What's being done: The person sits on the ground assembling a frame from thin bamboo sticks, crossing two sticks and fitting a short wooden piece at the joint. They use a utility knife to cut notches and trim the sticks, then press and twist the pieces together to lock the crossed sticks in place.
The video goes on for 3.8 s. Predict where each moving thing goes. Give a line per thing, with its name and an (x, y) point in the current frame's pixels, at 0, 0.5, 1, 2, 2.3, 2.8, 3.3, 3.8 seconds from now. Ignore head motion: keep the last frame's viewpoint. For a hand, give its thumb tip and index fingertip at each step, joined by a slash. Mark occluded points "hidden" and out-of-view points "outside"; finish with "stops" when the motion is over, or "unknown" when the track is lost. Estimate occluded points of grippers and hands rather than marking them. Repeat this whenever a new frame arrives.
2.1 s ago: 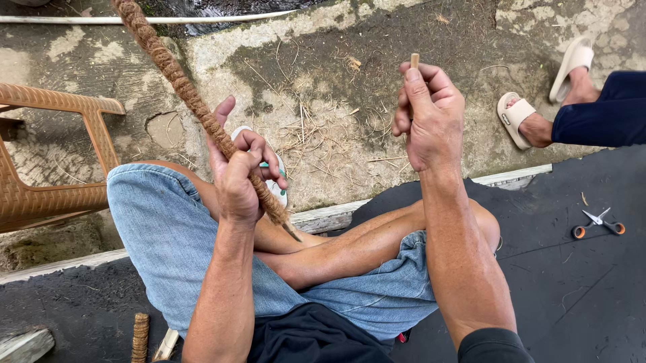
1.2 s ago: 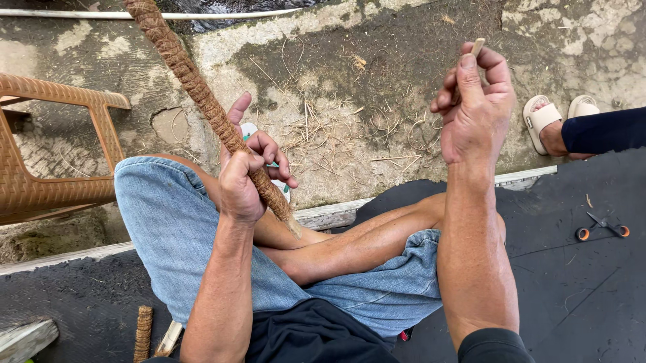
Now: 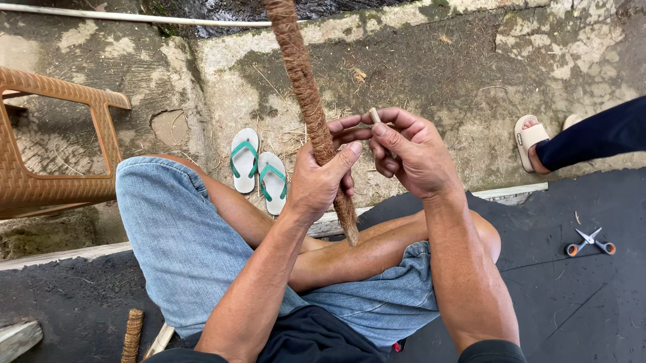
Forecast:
coir-wrapped pole: (308, 101) (307, 105) (68, 208) (50, 327) stops
short wooden piece: (378, 121) (401, 115) (393, 122) (358, 143) (406, 131) (467, 272) (503, 355) outside
left hand: (358, 145)/(359, 121) (352, 149)/(351, 136) (126, 252)/(122, 260) (216, 225)/(194, 198) (370, 151)/(379, 133) (320, 153)/(328, 158) (454, 246)/(467, 223) outside
right hand: (380, 126)/(369, 120) (406, 119)/(390, 115) (394, 128)/(385, 123) (359, 151)/(350, 147) (406, 139)/(395, 135) (630, 151)/(615, 151) (495, 339)/(492, 346) outside

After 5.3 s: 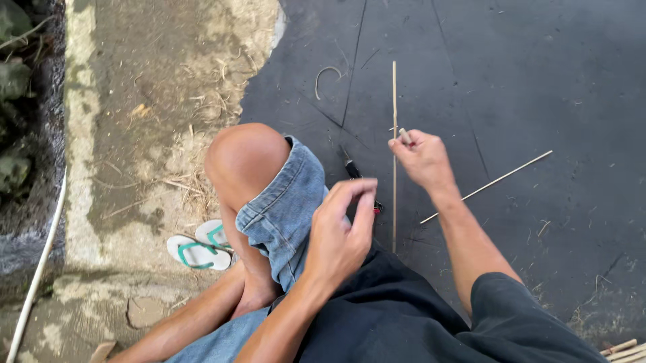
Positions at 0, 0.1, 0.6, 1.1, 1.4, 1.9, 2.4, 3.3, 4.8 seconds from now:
short wooden piece: (405, 137) (422, 129) (492, 181) (478, 171) (381, 83) outside (37, 269) (30, 275) outside
thin bamboo stick: (395, 156) (405, 153) (322, 166) (45, 243) (59, 273) outside (70, 323) (43, 343) hidden
thin bamboo stick: (487, 187) (487, 187) (489, 185) (483, 162) (357, 57) outside outside outside outside
left hand: (365, 201)/(367, 187) (390, 178)/(384, 157) (314, 161)/(326, 156) outside outside outside (5, 344)/outside outside unknown
right hand: (388, 139)/(392, 147) (404, 139)/(411, 148) (479, 162)/(483, 177) (464, 157)/(461, 177) (351, 85)/(356, 97) outside (37, 286)/(19, 285) (18, 301)/outside outside

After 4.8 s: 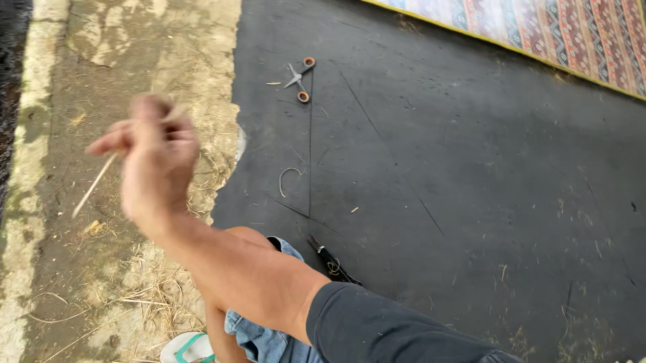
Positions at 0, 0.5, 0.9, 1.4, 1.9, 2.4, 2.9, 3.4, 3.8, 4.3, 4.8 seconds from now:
short wooden piece: (172, 116) (244, 112) (165, 112) outside outside outside outside outside outside outside (18, 351)
thin bamboo stick: (151, 116) (266, 84) (135, 115) outside outside outside outside outside outside outside outside
right hand: (141, 97)/(130, 118) (246, 82)/(235, 85) (137, 100)/(130, 110) outside outside outside outside outside outside outside outside

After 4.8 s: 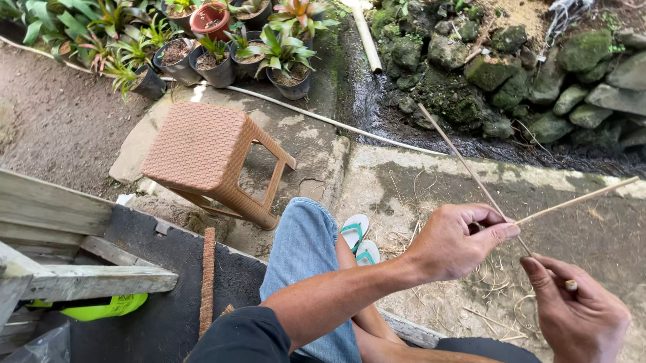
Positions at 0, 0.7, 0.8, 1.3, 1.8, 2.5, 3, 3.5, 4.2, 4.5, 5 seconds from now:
short wooden piece: (571, 287) (511, 291) (514, 295) (516, 302) (516, 300) (510, 286) (522, 273) (609, 282) outside (579, 270) (568, 263)
thin bamboo stick: (485, 235) (446, 250) (451, 251) (455, 256) (456, 257) (450, 247) (416, 215) (382, 190) (370, 184) (384, 198) (402, 238)
thin bamboo stick: (507, 220) (455, 223) (453, 223) (449, 227) (452, 225) (452, 214) (419, 177) (393, 166) (376, 159) (397, 178) (432, 226)
left hand: (514, 233)/(512, 239) (473, 249)/(479, 250) (473, 254)/(479, 252) (473, 262)/(478, 255) (474, 259)/(478, 252) (473, 242)/(476, 240) (436, 195)/(433, 204) (397, 168)/(393, 175) (384, 163)/(380, 170) (398, 178)/(395, 186) (433, 227)/(428, 234)
right hand: (531, 262)/(538, 258) (478, 257)/(488, 249) (478, 259)/(489, 250) (481, 263)/(496, 254) (481, 262)/(494, 254) (480, 257)/(488, 250) (492, 258)/(500, 252) (575, 259)/(575, 264) outside/(639, 278) (547, 251)/(546, 256) (537, 248)/(534, 247)

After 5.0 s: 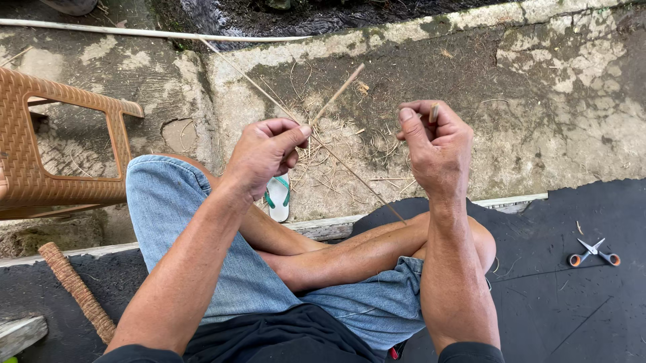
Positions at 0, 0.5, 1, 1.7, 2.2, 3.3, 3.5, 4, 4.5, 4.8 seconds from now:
short wooden piece: (434, 115) (447, 104) (494, 98) (467, 111) (397, 116) (329, 163) (331, 157) (333, 152) stops
thin bamboo stick: (280, 156) (270, 209) (262, 236) (259, 243) (255, 244) (256, 184) (257, 183) (265, 171) (270, 170) (271, 169)
thin bamboo stick: (306, 129) (328, 180) (335, 210) (332, 216) (333, 212) (302, 161) (293, 155) (289, 144) stops
left hand: (307, 129)/(305, 139) (328, 166)/(323, 172) (339, 195)/(331, 201) (336, 200)/(330, 206) (333, 199)/(328, 205) (288, 146)/(287, 155) (286, 146)/(286, 154) (286, 141)/(288, 153) stops
right hand: (406, 111)/(404, 111) (424, 103)/(417, 97) (476, 92)/(468, 87) (441, 103)/(437, 91) (376, 114)/(371, 105) (315, 172)/(308, 165) (315, 170)/(311, 159) (313, 165)/(315, 159) (316, 163)/(320, 162) (316, 163)/(320, 161)

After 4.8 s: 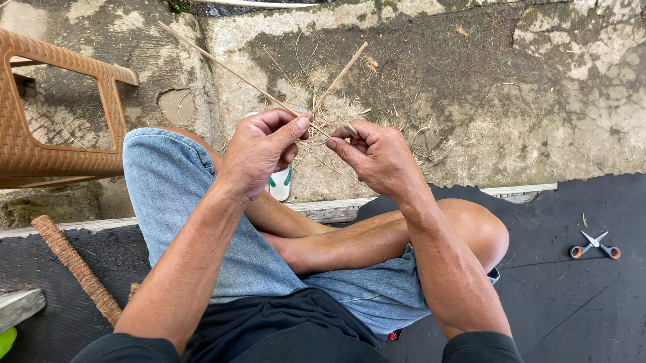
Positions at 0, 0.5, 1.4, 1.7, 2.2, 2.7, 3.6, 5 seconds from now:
short wooden piece: (351, 131) (349, 131) (349, 131) (349, 131) (349, 130) (349, 131) (354, 132) (506, 90)
thin bamboo stick: (282, 149) (281, 150) (283, 150) (284, 150) (285, 150) (285, 150) (281, 150) (223, 137)
thin bamboo stick: (305, 121) (303, 122) (297, 117) (296, 116) (296, 118) (296, 119) (295, 116) (200, 72)
left hand: (304, 120)/(304, 135) (304, 119)/(304, 134) (308, 126)/(310, 123) (308, 124)/(310, 128) (308, 124)/(308, 135) (307, 125)/(308, 134) (306, 120)/(305, 130) (233, 75)/(231, 87)
right hand: (329, 144)/(334, 142) (328, 144)/(331, 143) (329, 142)/(331, 145) (330, 142)/(332, 145) (329, 143)/(332, 145) (329, 143)/(333, 145) (329, 146)/(334, 134) (478, 81)/(476, 98)

